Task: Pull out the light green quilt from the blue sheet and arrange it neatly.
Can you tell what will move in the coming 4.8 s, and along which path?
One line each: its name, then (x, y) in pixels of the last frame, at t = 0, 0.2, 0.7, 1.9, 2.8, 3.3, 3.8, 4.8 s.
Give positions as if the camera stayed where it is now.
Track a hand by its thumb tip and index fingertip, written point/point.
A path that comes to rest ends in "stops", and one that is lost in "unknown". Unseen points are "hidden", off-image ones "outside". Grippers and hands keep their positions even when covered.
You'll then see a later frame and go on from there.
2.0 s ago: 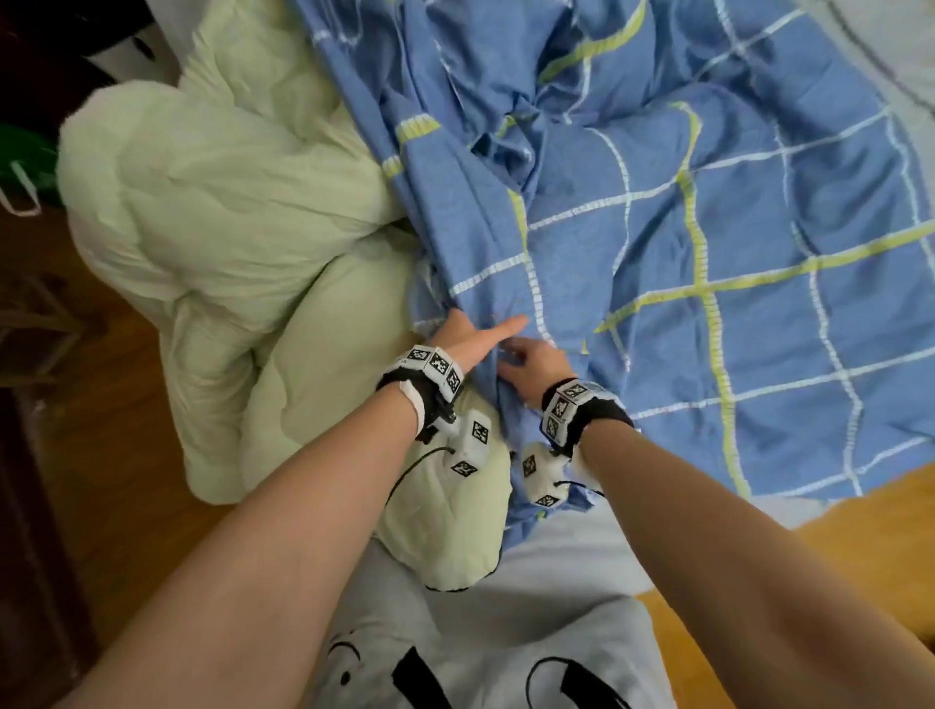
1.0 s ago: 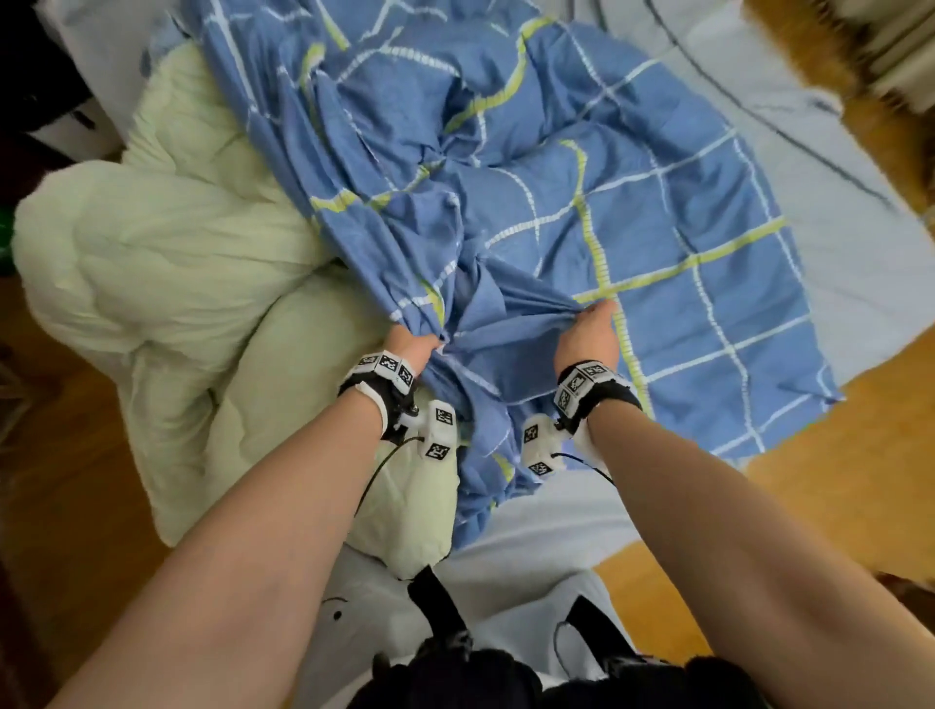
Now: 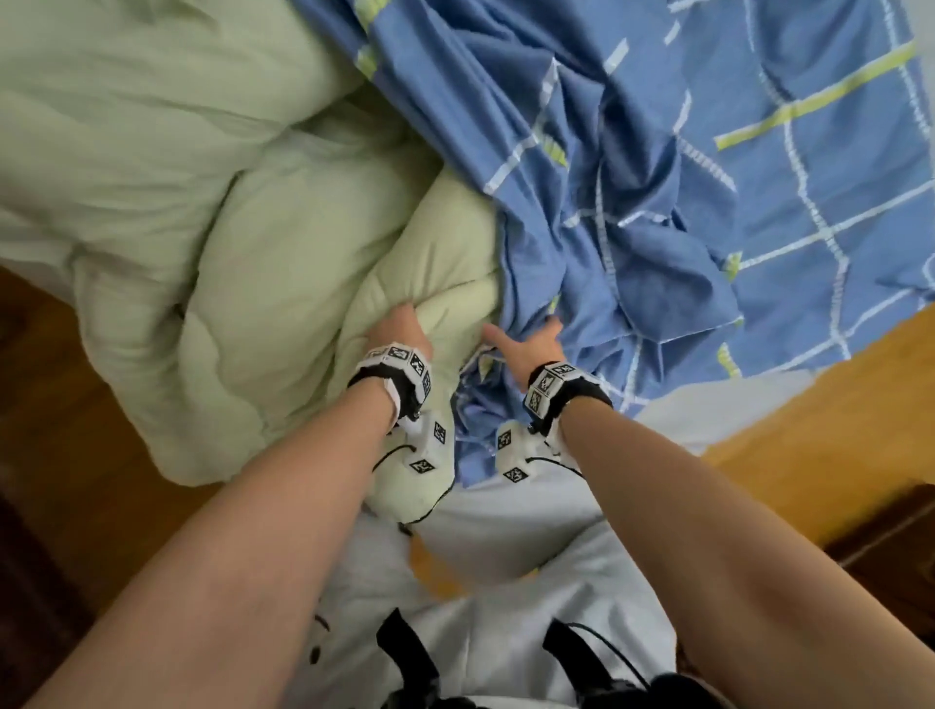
light green quilt: (256, 197) (154, 194) (115, 226) (109, 251) (153, 249) (143, 246) (138, 226) (187, 226)
blue checked sheet: (672, 161) (589, 150) (535, 76) (602, 81) (639, 114) (660, 52) (597, 72) (539, 51)
left hand: (412, 334)/(410, 318) (318, 331)/(331, 317) (173, 380)/(128, 312) (333, 303)/(337, 299) (369, 303)/(379, 303) (316, 222)/(329, 215) (342, 292)/(368, 264) (513, 350)/(512, 294)
right hand: (482, 326)/(547, 322) (453, 337)/(463, 338) (521, 324)/(538, 301) (912, 377)/(865, 361) (565, 298)/(567, 297) (871, 359)/(851, 341) (578, 299)/(589, 318) (676, 278)/(654, 304)

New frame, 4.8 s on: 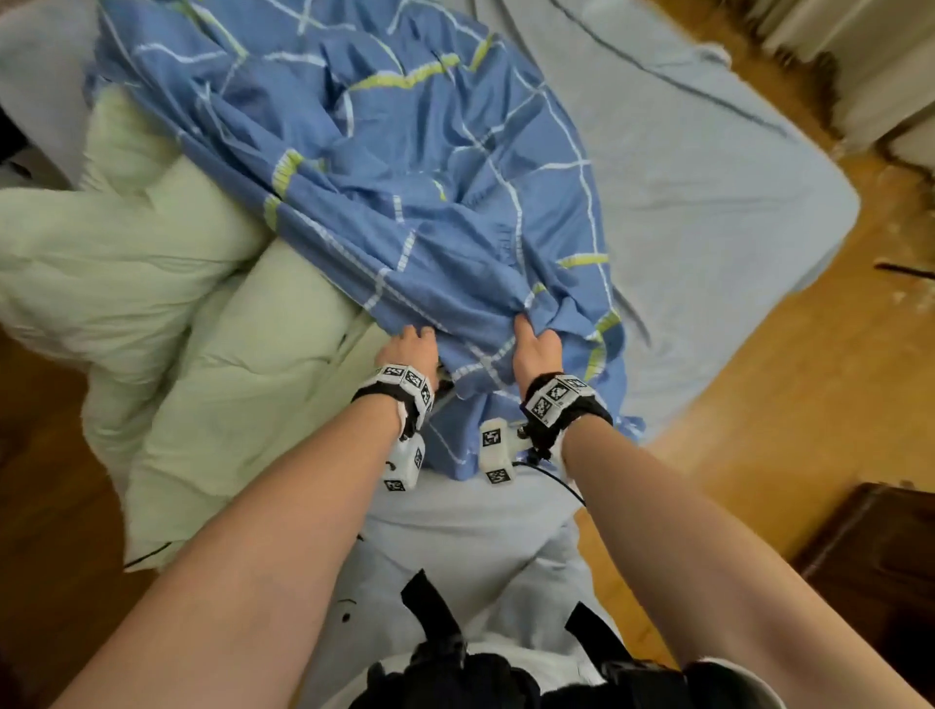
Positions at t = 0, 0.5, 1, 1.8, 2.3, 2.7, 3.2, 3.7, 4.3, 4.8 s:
light green quilt: (197, 322) (171, 328) (180, 335) (148, 343) (165, 336) (221, 398) stops
blue checked sheet: (409, 197) (387, 175) (380, 192) (373, 177) (373, 225) (368, 234) (348, 244) (378, 198) (438, 230) (468, 239)
left hand: (429, 376)/(425, 338) (232, 300)/(252, 298) (307, 398)/(290, 350) (207, 403)/(214, 401) (338, 411)/(326, 389) (472, 405)/(435, 371) (499, 450)/(472, 399) (654, 424)/(636, 429) (817, 448)/(754, 390) outside
right hand: (517, 311)/(518, 332) (482, 339)/(490, 327) (482, 340)/(485, 336) (471, 332)/(482, 304) (431, 485)/(444, 485) (535, 427)/(543, 413) (573, 408)/(579, 427) (753, 359)/(711, 389) outside outside

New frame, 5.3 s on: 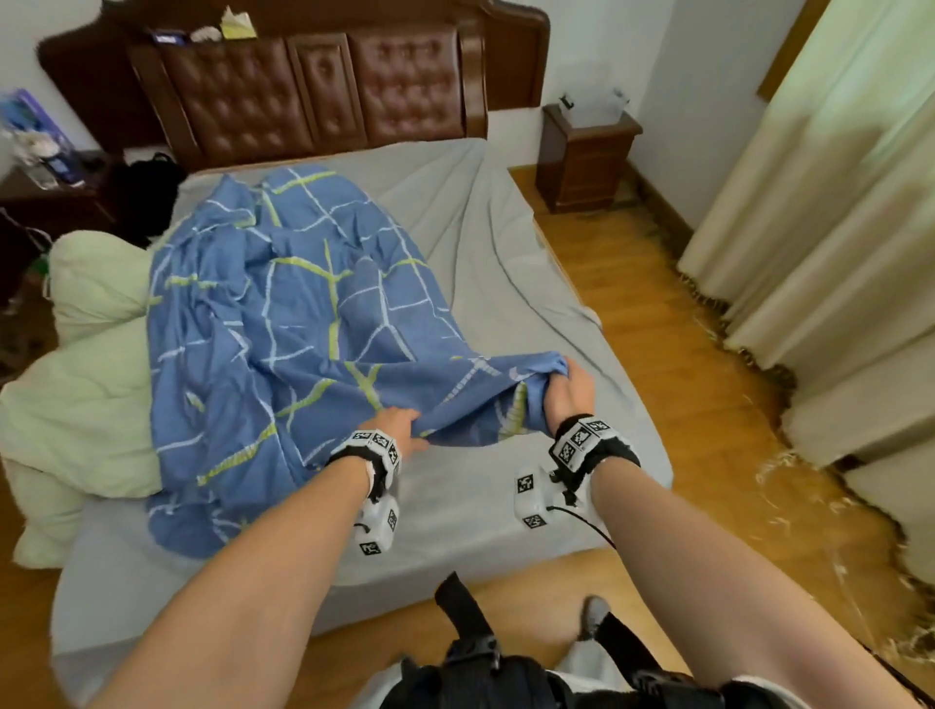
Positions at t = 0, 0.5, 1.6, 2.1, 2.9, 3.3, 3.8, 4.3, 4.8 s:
light green quilt: (85, 387) (85, 387) (85, 387) (85, 387) (85, 387) (85, 387) (85, 387) (123, 356) (121, 321)
blue checked sheet: (299, 344) (338, 348) (356, 340) (356, 340) (356, 340) (356, 340) (356, 340) (340, 379) (349, 344)
left hand: (432, 442)/(417, 431) (636, 331)/(631, 338) (138, 564)/(144, 555) outside outside outside (60, 387)/(86, 380) (168, 442)/(186, 400) (110, 356)/(134, 355)
right hand: (558, 375)/(545, 370) (717, 326)/(703, 315) (262, 483)/(263, 470) (62, 477)/(71, 472) (24, 470)/(34, 475) (5, 420)/(25, 415) (132, 410)/(150, 409) (202, 430)/(245, 415) (240, 408)/(255, 401)

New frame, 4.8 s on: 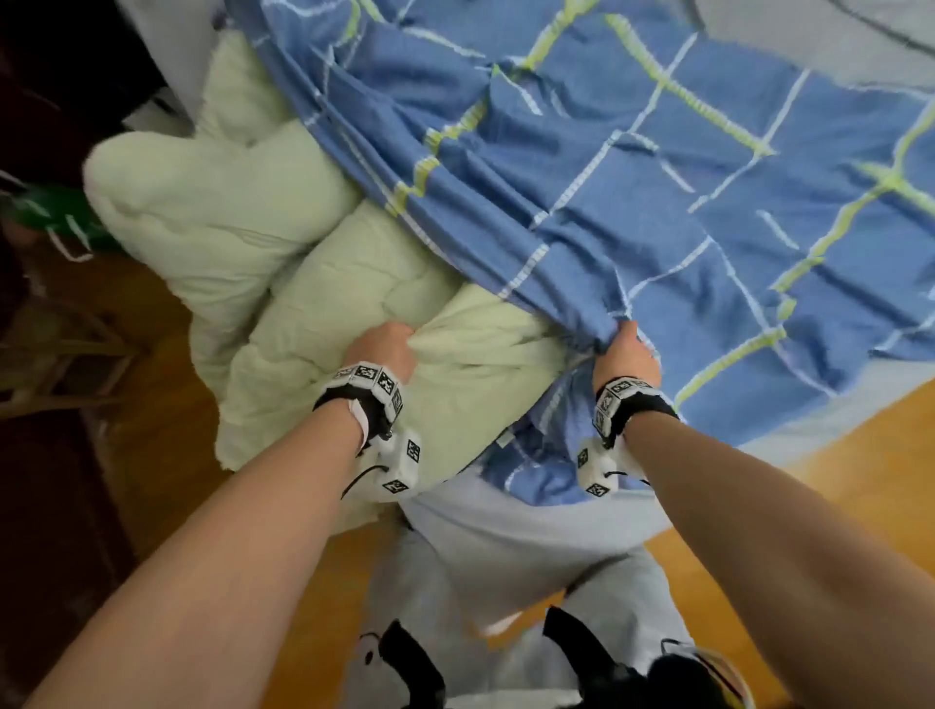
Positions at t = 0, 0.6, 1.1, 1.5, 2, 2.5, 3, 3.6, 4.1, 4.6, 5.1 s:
light green quilt: (307, 278) (297, 280) (282, 296) (272, 283) (260, 269) (295, 288) (254, 258) (266, 265) (266, 268) (259, 286) (310, 313)
blue checked sheet: (628, 190) (620, 226) (592, 213) (573, 194) (565, 181) (570, 166) (552, 164) (572, 170) (562, 172) (608, 221) (608, 221)
left hand: (400, 351)/(412, 332) (490, 391)/(452, 336) (435, 415)/(433, 405) (429, 309)/(407, 274) (404, 277)/(403, 270) (317, 389)/(311, 385) (428, 242)/(420, 224) (387, 295)/(339, 215) (356, 345)/(359, 343) (447, 279)/(455, 268) (475, 501)/(475, 459)
right hand: (618, 356)/(622, 338) (525, 398)/(549, 394) (528, 332)/(536, 311) (519, 336)/(567, 295) (436, 248)/(465, 214) (525, 205)/(568, 181) (431, 206)/(471, 146) (502, 170)/(524, 159) (502, 198)/(531, 178) (533, 279)/(571, 257) (512, 499)/(567, 458)

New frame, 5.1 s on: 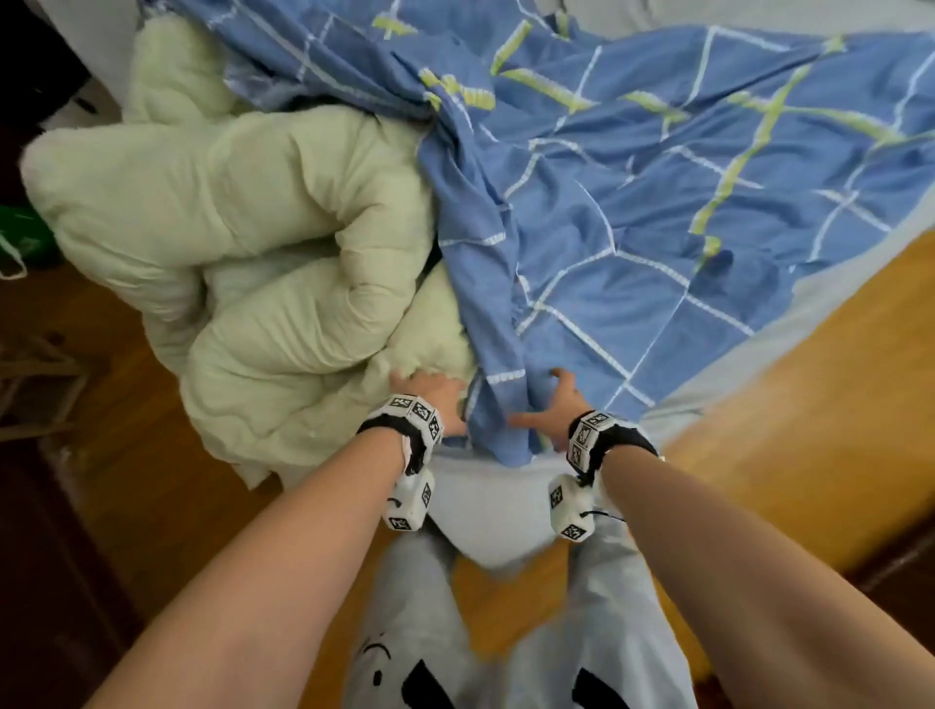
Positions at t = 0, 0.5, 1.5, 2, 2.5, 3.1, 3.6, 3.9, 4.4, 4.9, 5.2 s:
light green quilt: (270, 256) (279, 277) (170, 362) (155, 308) (236, 287) (45, 164) (52, 189) (51, 80) (115, 84) (153, 50) (169, 52)
blue checked sheet: (599, 161) (593, 278) (635, 114) (567, 153) (575, 142) (454, 54) (454, 51) (438, 19) (416, 36) (435, 94) (448, 136)
left hand: (468, 428)/(462, 392) (407, 405)/(412, 387) (506, 235)/(518, 216) (279, 286)/(297, 258) (443, 387)/(356, 331) (133, 49)/(138, 24) (171, 70)/outside (198, 49)/outside (228, 61)/(245, 8) (279, 206)/(290, 151) (272, 167)/(293, 155)
right hand: (505, 419)/(553, 376) (522, 422)/(530, 408) (872, 208)/(842, 161) (623, 283)/(598, 243) (620, 250)/(597, 202) (421, 39)/(432, 16) (312, 64)/outside (334, 35)/outside (308, 71)/(360, 50) (316, 223)/(341, 231) (293, 209)/(347, 217)

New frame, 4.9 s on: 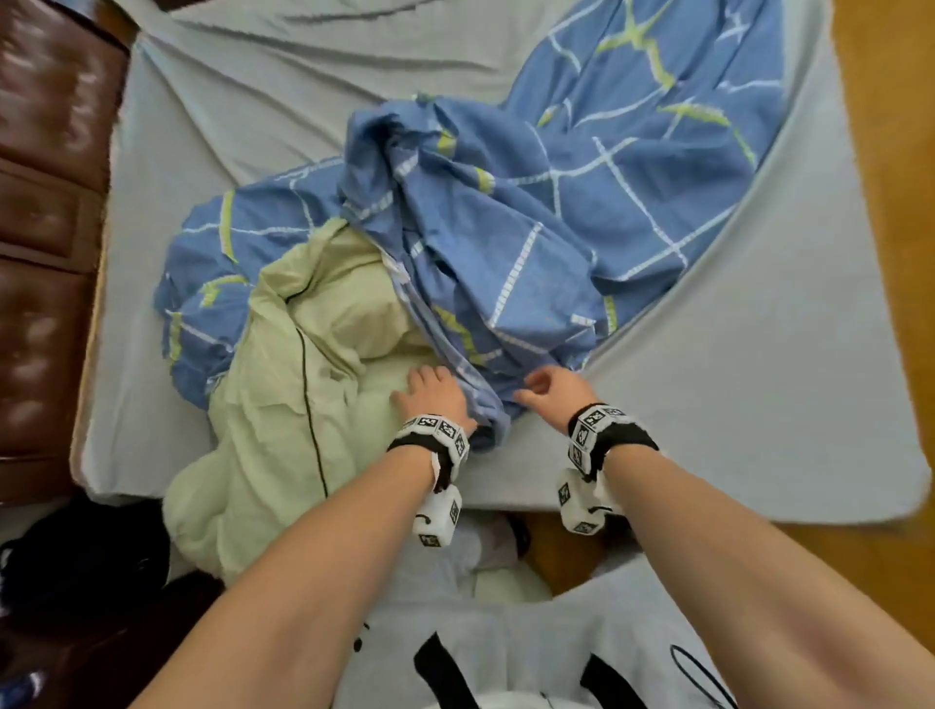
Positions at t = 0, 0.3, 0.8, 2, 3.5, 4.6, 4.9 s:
light green quilt: (307, 409) (315, 400) (227, 345) (263, 401) (296, 508) (476, 559) (476, 559)
blue checked sheet: (504, 227) (509, 250) (467, 151) (464, 183) (487, 168) (731, 182) (655, 182)
left hand: (473, 416)/(439, 373) (422, 403)/(422, 380) (242, 362)/(258, 365) (357, 375)/(356, 381) (504, 412)/(483, 371) (856, 392)/(791, 366) (745, 359)/(695, 343)
right hand: (514, 396)/(526, 385) (460, 415)/(489, 380) (531, 223)/(553, 213) (507, 225)/(536, 210) (666, 130)/(678, 122) outside (930, 91)/(897, 140)

